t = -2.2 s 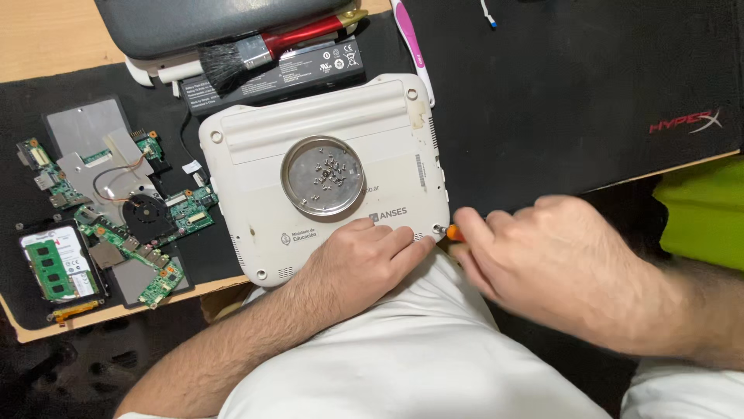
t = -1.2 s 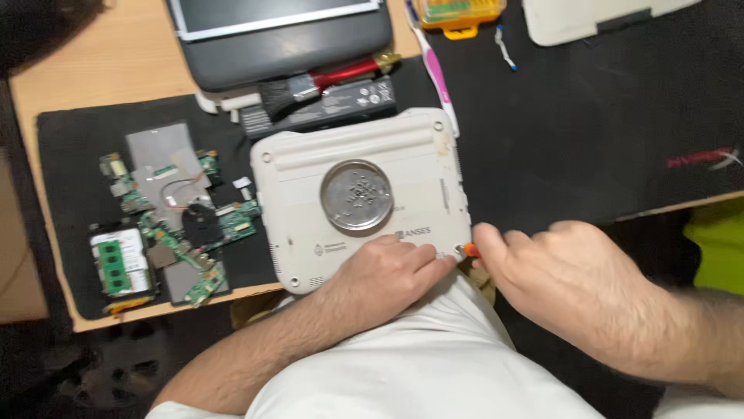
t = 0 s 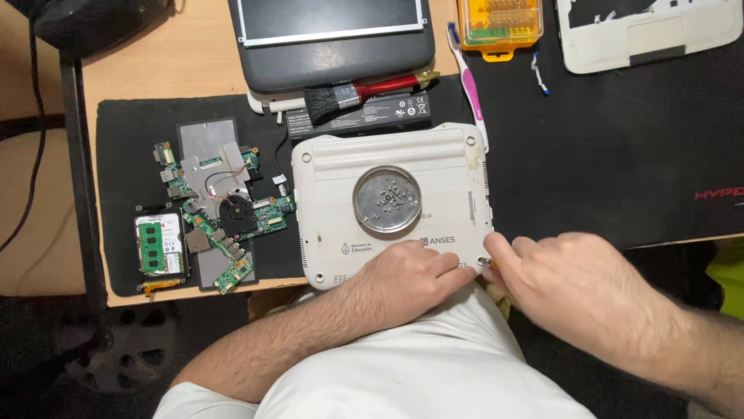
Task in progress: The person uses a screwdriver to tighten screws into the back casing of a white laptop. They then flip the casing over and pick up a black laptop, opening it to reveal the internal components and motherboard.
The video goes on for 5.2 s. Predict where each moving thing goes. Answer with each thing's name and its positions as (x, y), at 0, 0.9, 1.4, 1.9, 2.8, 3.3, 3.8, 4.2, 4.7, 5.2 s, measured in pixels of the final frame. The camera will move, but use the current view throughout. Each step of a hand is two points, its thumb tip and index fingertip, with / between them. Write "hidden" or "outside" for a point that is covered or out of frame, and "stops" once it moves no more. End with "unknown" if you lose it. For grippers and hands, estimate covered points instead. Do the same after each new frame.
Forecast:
red and orange screwdriver: (492, 265) (492, 264) (492, 262) hidden hidden hidden (492, 265) (488, 264) (513, 234) (457, 200)
left hand: (453, 277)/(465, 272) (455, 275)/(463, 275) (453, 273)/(464, 271) (455, 275)/(466, 270) (455, 274)/(466, 270) (456, 275)/(467, 270) (456, 272)/(461, 272) (451, 271)/(460, 271) (410, 268)/(372, 275) (396, 231)/(345, 165)
right hand: (489, 271)/(514, 267) (520, 274)/(516, 279) (487, 272)/(529, 278) (514, 272)/(515, 278) (512, 269)/(517, 283) (509, 273)/(515, 277) (496, 275)/(513, 269) (505, 269)/(520, 276) (495, 241)/(498, 235) (442, 196)/(457, 189)

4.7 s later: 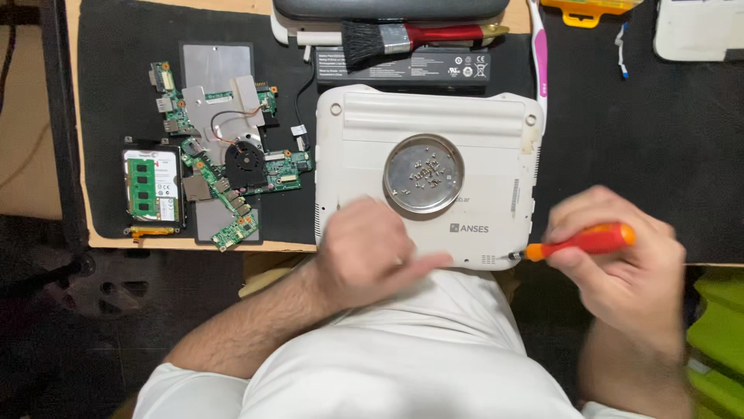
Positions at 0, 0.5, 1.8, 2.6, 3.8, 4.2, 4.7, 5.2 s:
red and orange screwdriver: (575, 243) (515, 194) (523, 196) (514, 203) (359, 261) (349, 262) (342, 264) (343, 257)
left hand: (449, 264)/(400, 263) (431, 215)/(391, 131) (437, 193)/(432, 187) (435, 192)/(432, 187) (320, 261)/(312, 254) (325, 260)/(316, 255) stops
right hand: (555, 249)/(553, 240) (500, 187)/(517, 180) (516, 196)/(525, 182) (505, 204)/(516, 191) (333, 274)/(344, 248) (323, 275)/(333, 249) (315, 274)/(325, 254) (315, 265)/(327, 251)

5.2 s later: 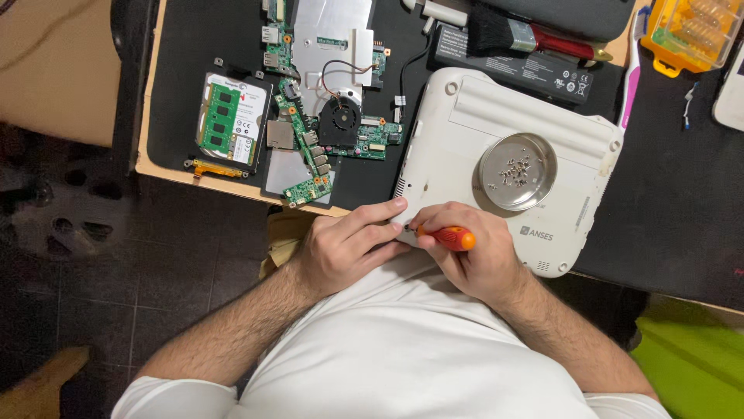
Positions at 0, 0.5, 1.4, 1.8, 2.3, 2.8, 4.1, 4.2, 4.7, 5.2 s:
red and orange screwdriver: (446, 236) (446, 236) (450, 237) (449, 238) (448, 237) (447, 236) hidden hidden hidden (423, 234)
right hand: (416, 239)/(425, 228) (414, 236)/(426, 225) (421, 236)/(429, 228) (418, 238)/(427, 228) (419, 236)/(427, 227) (418, 237)/(427, 228) (428, 248)/(433, 255) (430, 258)/(431, 248) (446, 250)/(445, 254) (417, 253)/(466, 251)

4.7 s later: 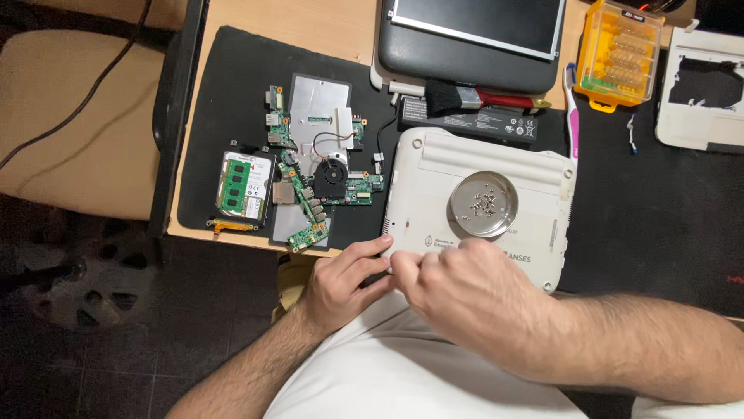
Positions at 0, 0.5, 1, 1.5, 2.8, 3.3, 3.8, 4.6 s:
right hand: (428, 276)/(428, 279) (404, 281)/(446, 275) (414, 273)/(429, 258) (394, 277)/(431, 271) (397, 269)/(428, 266) (406, 270)/(412, 253) (415, 265)/(405, 254) (420, 266)/(409, 258)

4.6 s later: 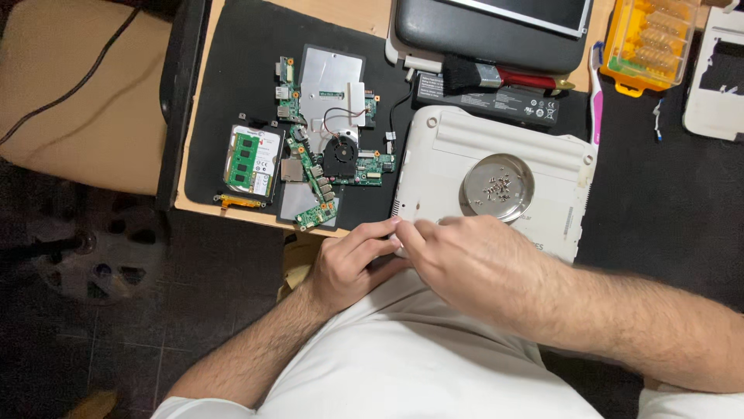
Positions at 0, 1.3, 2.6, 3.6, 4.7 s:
right hand: (430, 250)/(419, 242) (425, 259)/(423, 252) (418, 251)/(438, 252) (437, 257)/(406, 224) (433, 247)/(423, 247)

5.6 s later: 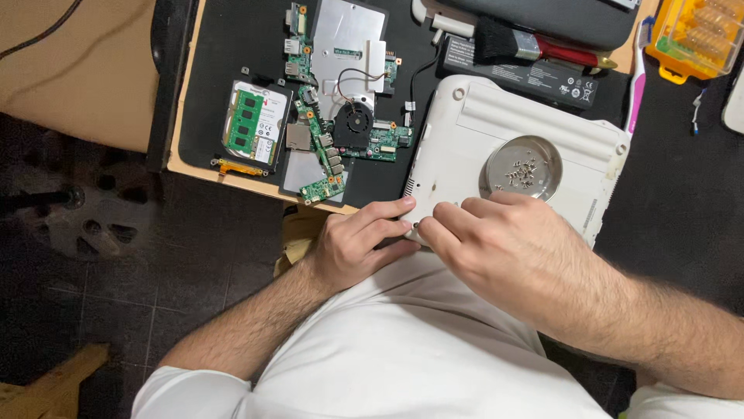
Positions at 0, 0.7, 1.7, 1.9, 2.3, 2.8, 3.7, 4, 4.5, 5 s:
red and orange screwdriver: hidden hidden hidden (468, 270) (598, 253) (608, 211) (606, 208) (603, 210) (588, 216) (567, 220)
round metal dish of screws: (522, 171) (522, 171) (522, 171) (522, 171) (522, 171) (527, 172) (520, 183) (521, 182) (520, 184) (517, 189)
left hand: (417, 244)/(405, 227) (417, 244)/(406, 226) (416, 242)/(414, 220) (420, 244)/(416, 225) (491, 234)/(478, 218) (528, 208)/(531, 125) (529, 220)/(517, 174) (534, 221)/(519, 168) (532, 227)/(522, 155) (528, 228)/(523, 159)
right hand: (454, 233)/(455, 244) (442, 228)/(448, 237) (440, 242)/(433, 231) (456, 280)/(475, 269) (599, 259)/(569, 247) (594, 204)/(599, 198) (586, 197)/(596, 198) (579, 202)/(594, 200) (562, 209)/(586, 205) (537, 217)/(565, 213)

